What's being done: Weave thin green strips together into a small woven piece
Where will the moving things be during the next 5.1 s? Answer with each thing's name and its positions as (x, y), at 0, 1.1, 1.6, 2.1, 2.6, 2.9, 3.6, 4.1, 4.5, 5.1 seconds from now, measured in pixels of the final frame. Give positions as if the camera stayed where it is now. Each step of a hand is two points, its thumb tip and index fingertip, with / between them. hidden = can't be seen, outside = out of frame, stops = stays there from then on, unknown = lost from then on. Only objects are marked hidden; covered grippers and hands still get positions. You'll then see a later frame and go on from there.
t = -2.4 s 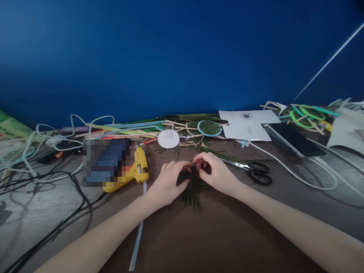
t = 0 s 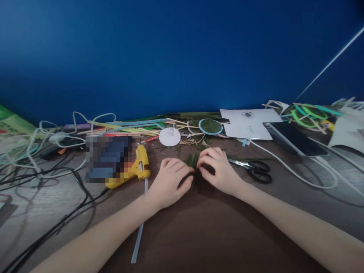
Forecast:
left hand: (190, 176)/(194, 174) (186, 174)/(184, 167) (186, 174)/(185, 168) (185, 173)/(182, 166) (186, 174)/(182, 167) (186, 174)/(182, 165) (186, 174)/(182, 167) (183, 171)/(182, 168) (181, 172)/(183, 169) (183, 171)/(185, 166)
right hand: (201, 168)/(200, 170) (197, 172)/(196, 167) (197, 172)/(196, 167) (197, 172)/(186, 168) (197, 172)/(188, 168) (197, 172)/(189, 165) (197, 171)/(188, 167) (197, 173)/(188, 167) (198, 172)/(190, 164) (198, 172)/(193, 163)

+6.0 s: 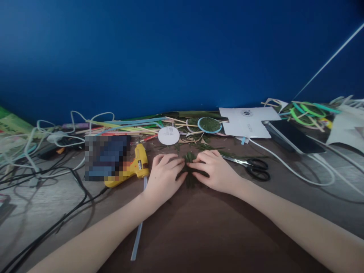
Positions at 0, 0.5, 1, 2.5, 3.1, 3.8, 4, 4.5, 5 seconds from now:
left hand: (186, 171)/(186, 165) (186, 171)/(187, 162) (186, 172)/(189, 163) (185, 172)/(182, 167) (185, 172)/(182, 168) (185, 173)/(182, 168) (185, 173)/(182, 168) (186, 173)/(187, 170) (195, 186)/(198, 182)
right hand: (194, 172)/(188, 167) (203, 162)/(194, 162) (198, 166)/(191, 166) (198, 167)/(195, 166) (200, 168)/(198, 164) (201, 164)/(197, 163) (204, 162)/(200, 164) (213, 156)/(205, 155) (216, 149)/(213, 146)

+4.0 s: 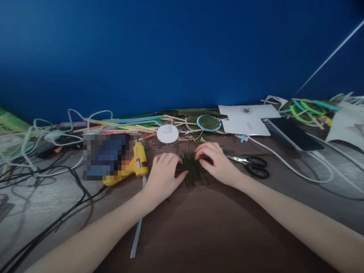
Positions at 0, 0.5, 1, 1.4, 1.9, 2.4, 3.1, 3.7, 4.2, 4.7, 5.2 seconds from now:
woven green leaf-strip piece: (192, 167) (193, 169) (194, 173) (192, 179) stops
thin green leaf strip: hidden hidden hidden hidden hidden (203, 151) (197, 151) (202, 148) (207, 144) (200, 157) (204, 155)
left hand: (184, 171)/(180, 166) (185, 172)/(185, 169) (193, 185)/(196, 180) (187, 172)/(193, 173) (183, 166)/(189, 169) (189, 175)/(191, 181) (176, 157)/(181, 161) (179, 164)/(182, 163) (176, 163)/(181, 163) (172, 161)/(180, 161) (173, 162)/(180, 162)
right hand: (203, 160)/(199, 162) (212, 154)/(204, 153) (215, 147)/(212, 144) (214, 144)/(212, 143) (218, 138)/(212, 139) (207, 151)/(211, 151) (202, 152)/(203, 156) (208, 146)/(206, 150) (215, 142)/(209, 144) (207, 157)/(209, 159) (210, 152)/(211, 156)

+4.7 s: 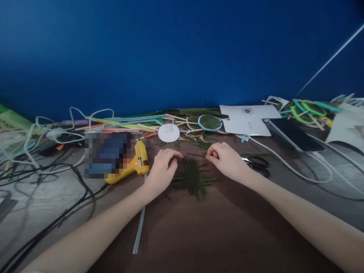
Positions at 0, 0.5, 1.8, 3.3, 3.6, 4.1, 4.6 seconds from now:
left hand: (174, 160)/(182, 160) (174, 160)/(182, 160) (191, 178)/(187, 170) (191, 178)/(187, 171) (191, 179)/(187, 171) (190, 180)/(193, 181) (194, 184)/(195, 183)
right hand: (208, 156)/(211, 159) (212, 151)/(212, 155) (207, 159)/(200, 158) (204, 159)/(206, 161) (205, 159)/(207, 161) (208, 151)/(206, 149) (211, 148)/(209, 146)

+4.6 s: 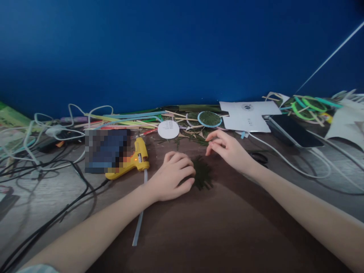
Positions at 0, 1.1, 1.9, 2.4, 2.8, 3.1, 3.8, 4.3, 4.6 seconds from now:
left hand: (193, 179)/(194, 178) (188, 171)/(186, 161) (190, 172)/(183, 166) (189, 172)/(185, 163) (189, 172)/(187, 163) unknown
right hand: (210, 144)/(208, 142) (207, 153)/(201, 157) (198, 167)/(200, 165) (199, 167)/(197, 163) (199, 167)/(196, 164) (199, 167)/(196, 164) (205, 156)/(199, 159) (205, 158)/(199, 164) (206, 154)/(197, 158)

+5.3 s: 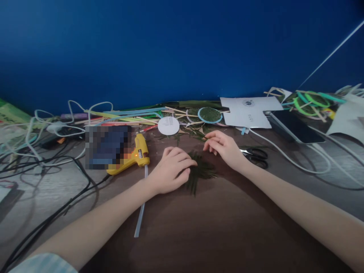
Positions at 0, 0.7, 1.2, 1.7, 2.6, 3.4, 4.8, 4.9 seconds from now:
left hand: (188, 169)/(197, 168) (197, 179)/(197, 170) (198, 180)/(198, 168) (186, 164)/(184, 150) (188, 165)/(185, 152) (188, 166)/(187, 153) (189, 167)/(190, 155) (189, 167)/(190, 155)
right hand: (208, 141)/(206, 140) (209, 137)/(210, 138) (209, 138)/(209, 140) (208, 139)/(209, 141) (207, 141)/(207, 144) (199, 153)/(200, 156) (198, 160)/(205, 161) (199, 161)/(205, 162)

